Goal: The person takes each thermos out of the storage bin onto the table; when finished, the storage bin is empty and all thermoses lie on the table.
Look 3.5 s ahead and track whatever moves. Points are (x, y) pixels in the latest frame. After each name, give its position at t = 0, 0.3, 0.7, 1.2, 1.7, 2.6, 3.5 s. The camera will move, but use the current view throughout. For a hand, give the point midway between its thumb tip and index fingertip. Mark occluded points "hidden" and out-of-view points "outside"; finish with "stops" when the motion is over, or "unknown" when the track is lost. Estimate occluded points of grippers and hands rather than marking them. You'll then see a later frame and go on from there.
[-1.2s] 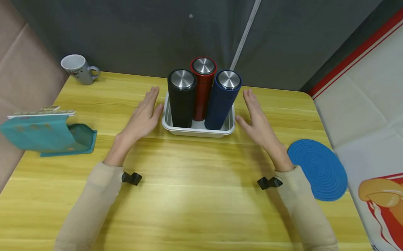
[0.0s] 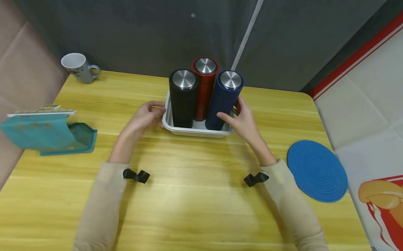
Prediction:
navy blue thermos: (224, 100) (224, 101) (224, 100) (229, 95) (244, 74) (264, 60) (253, 71)
right hand: (224, 102) (224, 102) (224, 102) (229, 95) (242, 76) (265, 59) (253, 69)

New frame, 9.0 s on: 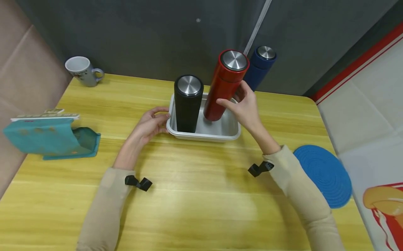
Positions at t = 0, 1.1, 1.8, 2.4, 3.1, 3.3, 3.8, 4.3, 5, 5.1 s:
red thermos: (225, 85) (271, 74) (267, 93) (264, 94) stops
right hand: (223, 88) (266, 77) (266, 94) (262, 95) (259, 95) (260, 95) (259, 95) (258, 96) (266, 109) (267, 111)

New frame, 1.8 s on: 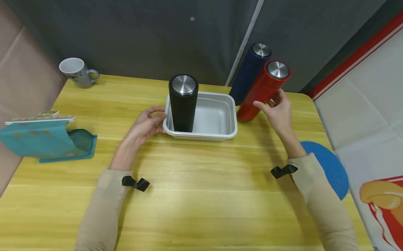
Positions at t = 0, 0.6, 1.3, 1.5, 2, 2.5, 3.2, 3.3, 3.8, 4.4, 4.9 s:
right hand: (261, 92) (257, 92) (255, 93) (255, 93) (255, 93) (254, 94) (262, 107) (263, 109) (253, 115) (216, 111) (195, 111)

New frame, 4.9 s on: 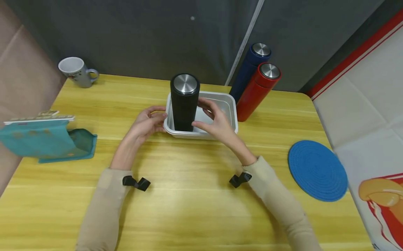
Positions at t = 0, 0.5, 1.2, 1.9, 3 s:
black thermos: (184, 102) (185, 102) (185, 102) (187, 101) (213, 85)
right hand: (196, 111) (182, 110) (181, 110) (184, 108) (207, 93)

